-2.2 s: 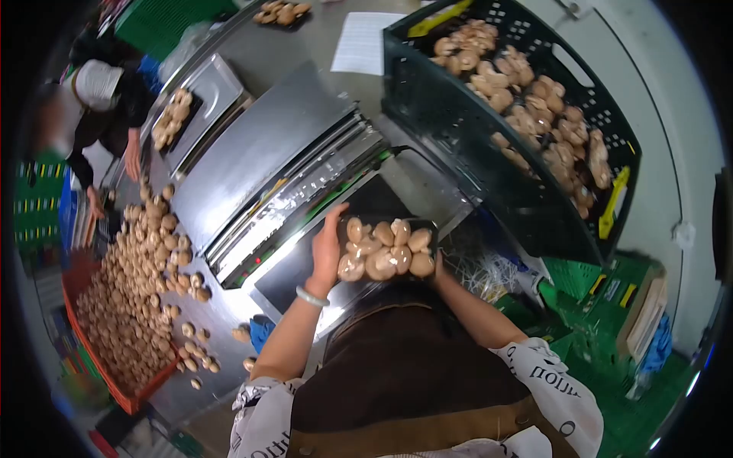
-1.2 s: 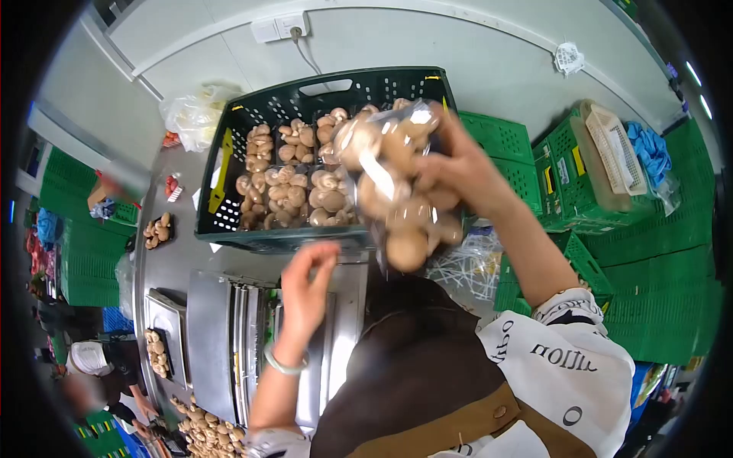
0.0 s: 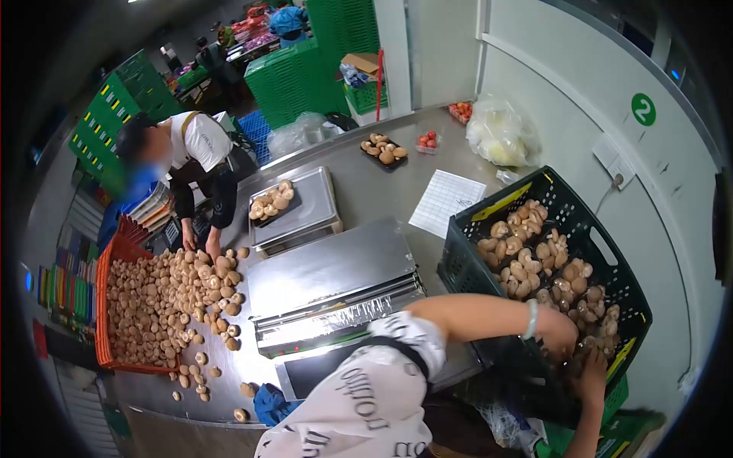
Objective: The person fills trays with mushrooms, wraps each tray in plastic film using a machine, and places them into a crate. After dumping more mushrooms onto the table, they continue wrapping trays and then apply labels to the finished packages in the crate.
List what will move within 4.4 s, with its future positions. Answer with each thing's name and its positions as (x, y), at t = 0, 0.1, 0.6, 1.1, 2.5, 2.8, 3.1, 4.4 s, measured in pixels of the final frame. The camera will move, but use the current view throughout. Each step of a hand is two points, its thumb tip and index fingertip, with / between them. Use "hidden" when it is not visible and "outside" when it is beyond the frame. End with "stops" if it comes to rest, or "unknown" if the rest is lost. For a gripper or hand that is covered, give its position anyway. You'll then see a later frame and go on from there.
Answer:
sheet of sticker labels: (447, 203) (447, 203) (447, 203) (447, 203) (445, 291) (476, 320) (471, 346) (427, 354)
left hand: (554, 362)/(561, 360) (553, 355)/(562, 347) (393, 278)/(393, 288) (430, 193)/(429, 184) (404, 196)/(407, 178) (468, 290)/(470, 255) (500, 313)/(506, 288) (455, 287)/(444, 301)
right hand: (569, 381)/(598, 346) (571, 369)/(599, 337) (466, 409)/(449, 371) (533, 316)/(527, 288) (568, 267)/(562, 256) (576, 320)/(586, 305) (535, 342)/(552, 328) (485, 310)/(495, 300)

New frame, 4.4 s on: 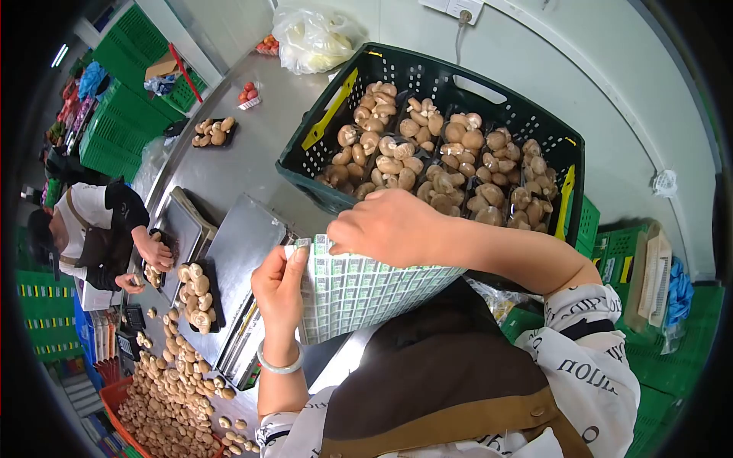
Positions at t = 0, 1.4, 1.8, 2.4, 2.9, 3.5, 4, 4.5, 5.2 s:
sheet of sticker labels: (366, 289) (383, 283) (396, 280) (401, 278) (397, 264) (389, 213) (410, 204) (432, 242) (425, 238)
left hand: (300, 249)/(302, 268) (318, 230)/(326, 237) (348, 225)/(355, 234) (379, 218)/(385, 243) (377, 198)/(388, 215) (314, 170)/(332, 173) (326, 169)/(305, 162) (466, 190)/(450, 184) (463, 181)/(449, 175)
right hand: (343, 255)/(349, 236) (452, 173)/(449, 158) (485, 186)/(483, 172) (513, 227)/(512, 218) (552, 151)/(552, 148) (521, 182)/(518, 137) (509, 170)/(508, 150) (518, 169)/(518, 165) (502, 171)/(492, 152)

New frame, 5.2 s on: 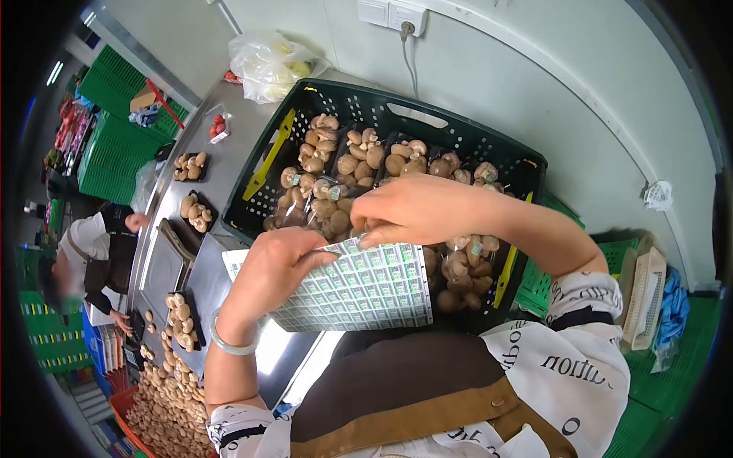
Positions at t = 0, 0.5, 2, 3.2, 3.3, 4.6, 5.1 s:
sheet of sticker labels: (344, 286) (336, 304) (156, 214) (229, 182) stops
black tray of mushrooms: (181, 321) (181, 321) (181, 321) (183, 317) (194, 324) (191, 326) (205, 348)
clear plastic wrapping film: hidden hidden hidden (223, 352) (223, 352) (189, 323) (225, 348)
left hand: (330, 261)/(319, 254) (323, 255)/(316, 251) (121, 216)/(123, 221) (188, 328)/(173, 322) (194, 334)/(179, 323) (162, 334)/(166, 335) (194, 346)/(200, 346)
right hand: (373, 248)/(371, 222) (353, 246)/(358, 237) (325, 129)/(319, 122) (180, 313)/(168, 293) (192, 316)/(183, 295) (177, 278)/(180, 278) (210, 323)/(209, 310)

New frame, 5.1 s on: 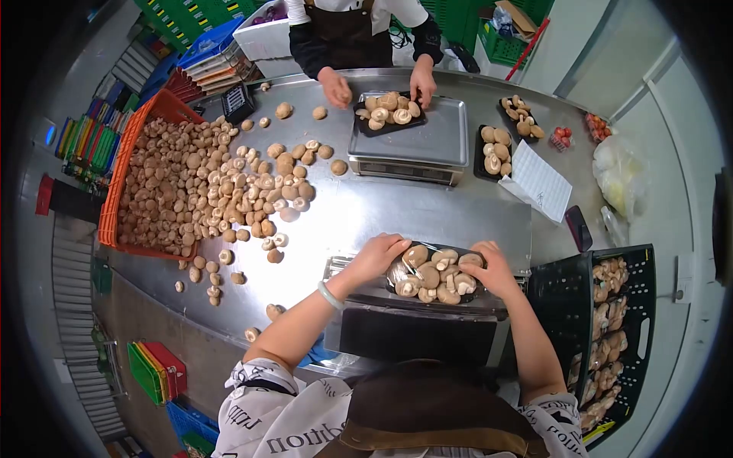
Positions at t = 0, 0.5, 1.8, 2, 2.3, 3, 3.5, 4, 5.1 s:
black tray of mushrooms: (435, 275) (438, 352) (467, 430) (485, 452) (498, 413) (619, 274) stops
black tray of mushrooms: (389, 111) (389, 111) (389, 111) (389, 111) (389, 111) (389, 111) (441, 226) (441, 238) (438, 236)
left hand: (406, 244)/(404, 248) (400, 318)/(392, 326) (486, 402)/(494, 393) (507, 443)/(518, 429) (496, 408)/(501, 401) (479, 267)/(478, 266) (445, 224)/(445, 202) (424, 224)/(432, 212) (366, 281)/(354, 282)
right hand: (463, 263)/(473, 251) (474, 329)/(477, 325) (483, 421)/(473, 425) (503, 430)/(497, 422) (527, 430)/(553, 388) (627, 276)/(630, 282) (567, 265)/(579, 241) (437, 261)/(444, 245) (490, 295)/(500, 298)

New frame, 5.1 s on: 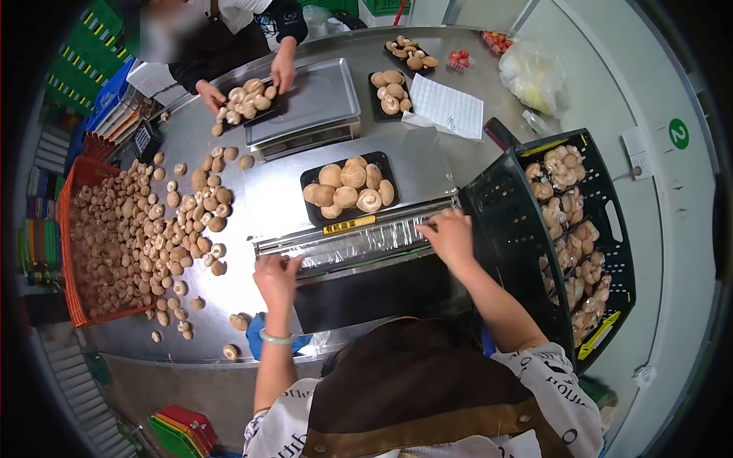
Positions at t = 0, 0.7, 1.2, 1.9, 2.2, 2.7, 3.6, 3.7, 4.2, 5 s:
black tray of mushrooms: (349, 189) (349, 189) (360, 224) (379, 293) (384, 296) (422, 305) (523, 304) (590, 231) (578, 203) (582, 202)
black tray of mushrooms: (247, 103) (247, 103) (247, 103) (247, 103) (247, 103) (247, 103) (247, 103) (247, 103) (247, 103) (340, 188)
clear plastic wrapping film: (361, 243) (347, 192) (356, 243) (364, 242) stops
left hand: (294, 255)/(284, 261) (298, 156)/(299, 159) (316, 208)/(313, 216) (346, 281)/(335, 285) (324, 294)/(318, 298) (401, 284)/(412, 263) (480, 333)/(485, 320) (485, 295)/(489, 289) (377, 208)/(374, 196) (281, 188)/(272, 172)
right hand: (421, 226)/(433, 226) (383, 136)/(384, 136) (387, 192)/(391, 193) (416, 267)/(422, 272) (438, 281)/(442, 275) (459, 305)/(454, 297) (559, 290)/(556, 264) (612, 238)/(606, 225) (585, 215)/(590, 218) (367, 192)/(368, 171)

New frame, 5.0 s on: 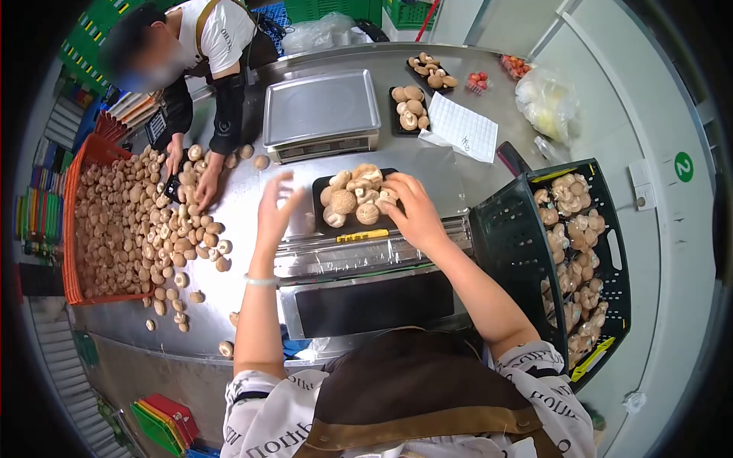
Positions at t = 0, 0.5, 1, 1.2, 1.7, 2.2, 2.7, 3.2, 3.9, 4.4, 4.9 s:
black tray of mushrooms: (357, 198) (362, 197) (366, 195) (367, 194) (360, 198) (360, 198) (365, 225) (379, 276) (388, 305) (431, 320) (485, 402)
clear plastic wrapping film: (366, 255) (366, 255) (366, 255) (366, 255) (372, 254) (367, 206) (362, 251) (371, 248) stops
left hand: (300, 192)/(292, 176) (304, 214)/(300, 201) (365, 203)/(357, 171) (362, 202)/(354, 169) (307, 264)/(296, 267) (245, 179)/(256, 184) (329, 202)/(329, 208) (321, 255)/(321, 274) (330, 300)/(324, 298) (404, 291)/(418, 277) (487, 394)/(499, 371)
right hand: (386, 205)/(388, 185) (357, 242)/(359, 212) (376, 192)/(382, 164) (384, 191)/(390, 167) (436, 244)/(449, 245) (482, 160)/(473, 168) (388, 193)/(391, 196) (420, 236)/(420, 245) (435, 290)/(438, 287) (457, 319)/(453, 316) (501, 372)/(491, 359)

